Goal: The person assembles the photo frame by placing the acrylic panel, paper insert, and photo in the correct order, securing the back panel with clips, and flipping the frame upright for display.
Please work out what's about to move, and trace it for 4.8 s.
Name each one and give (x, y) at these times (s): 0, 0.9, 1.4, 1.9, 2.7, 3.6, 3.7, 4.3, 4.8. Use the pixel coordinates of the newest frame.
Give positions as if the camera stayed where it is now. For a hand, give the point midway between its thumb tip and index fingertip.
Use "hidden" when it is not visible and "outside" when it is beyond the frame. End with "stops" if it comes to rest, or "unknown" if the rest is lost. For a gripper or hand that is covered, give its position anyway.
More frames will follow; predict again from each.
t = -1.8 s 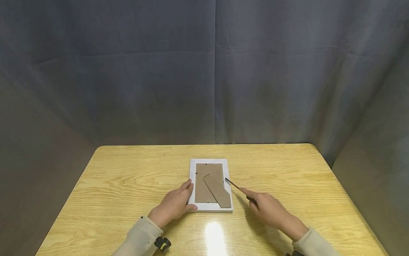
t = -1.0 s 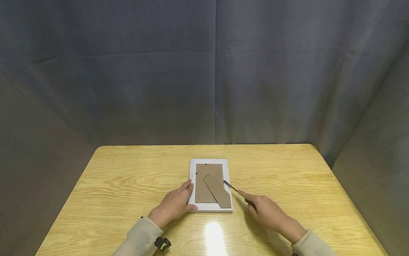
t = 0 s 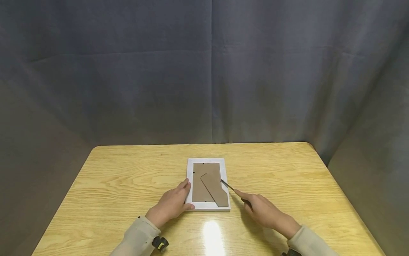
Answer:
black and yellow screwdriver: (242, 196) (240, 198) (239, 198) (239, 198) (240, 194) (236, 201) (236, 202) (232, 213) (231, 214)
right hand: (238, 192) (236, 194) (236, 194) (236, 194) (236, 190) (234, 196) (234, 197) (230, 208) (229, 209)

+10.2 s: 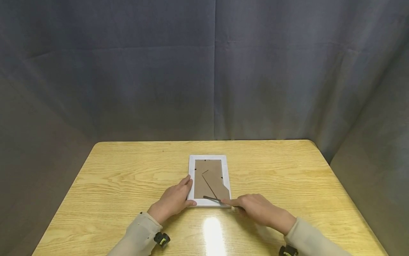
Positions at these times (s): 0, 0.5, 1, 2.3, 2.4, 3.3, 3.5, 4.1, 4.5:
black and yellow screwdriver: (229, 205) (228, 203) (229, 202) (234, 201) (234, 201) (234, 202) (234, 201) (235, 202) (238, 192)
right hand: (231, 200) (229, 198) (227, 198) (233, 198) (234, 197) (233, 198) (232, 198) (233, 197) (235, 188)

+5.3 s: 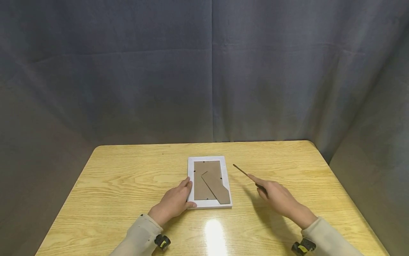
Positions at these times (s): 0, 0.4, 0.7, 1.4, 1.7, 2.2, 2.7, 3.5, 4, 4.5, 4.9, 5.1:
black and yellow screwdriver: (255, 181) (262, 177) (271, 173) (283, 169) (285, 170) (283, 174) (285, 176) stops
right hand: (250, 178) (257, 174) (265, 169) (277, 168) (279, 169) (277, 171) (279, 173) (258, 172) (234, 179) (228, 192) stops

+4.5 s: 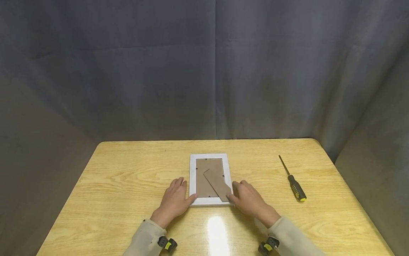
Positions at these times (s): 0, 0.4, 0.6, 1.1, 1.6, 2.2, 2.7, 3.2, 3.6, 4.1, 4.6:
white photo frame: (210, 179) (210, 179) (210, 178) (210, 171) (208, 171) (208, 170) (213, 169) (220, 167) (224, 166) (226, 166) (225, 174)
left hand: (194, 184) (197, 183) (196, 183) (196, 175) (197, 171) (197, 169) (204, 168) (219, 171) (227, 178) (231, 182) (204, 159)
right hand: (230, 190) (227, 190) (227, 189) (226, 184) (223, 183) (223, 177) (216, 169) (226, 160) (228, 159) (234, 160) (234, 164)

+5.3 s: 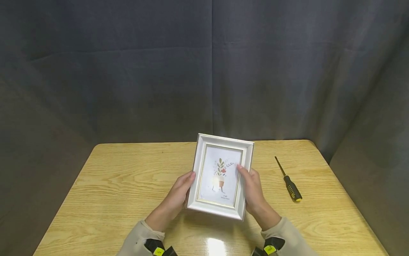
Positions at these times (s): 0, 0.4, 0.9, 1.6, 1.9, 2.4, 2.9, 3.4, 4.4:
white photo frame: (220, 176) (216, 171) (207, 163) (211, 161) (211, 164) (212, 169) (212, 174) (212, 178) (211, 182)
left hand: (200, 169) (197, 166) (189, 160) (188, 156) (190, 159) (194, 164) (194, 168) (196, 172) (195, 177)
right hand: (233, 163) (234, 159) (232, 162) (233, 163) (232, 164) (231, 169) (229, 172) (228, 176) (229, 179)

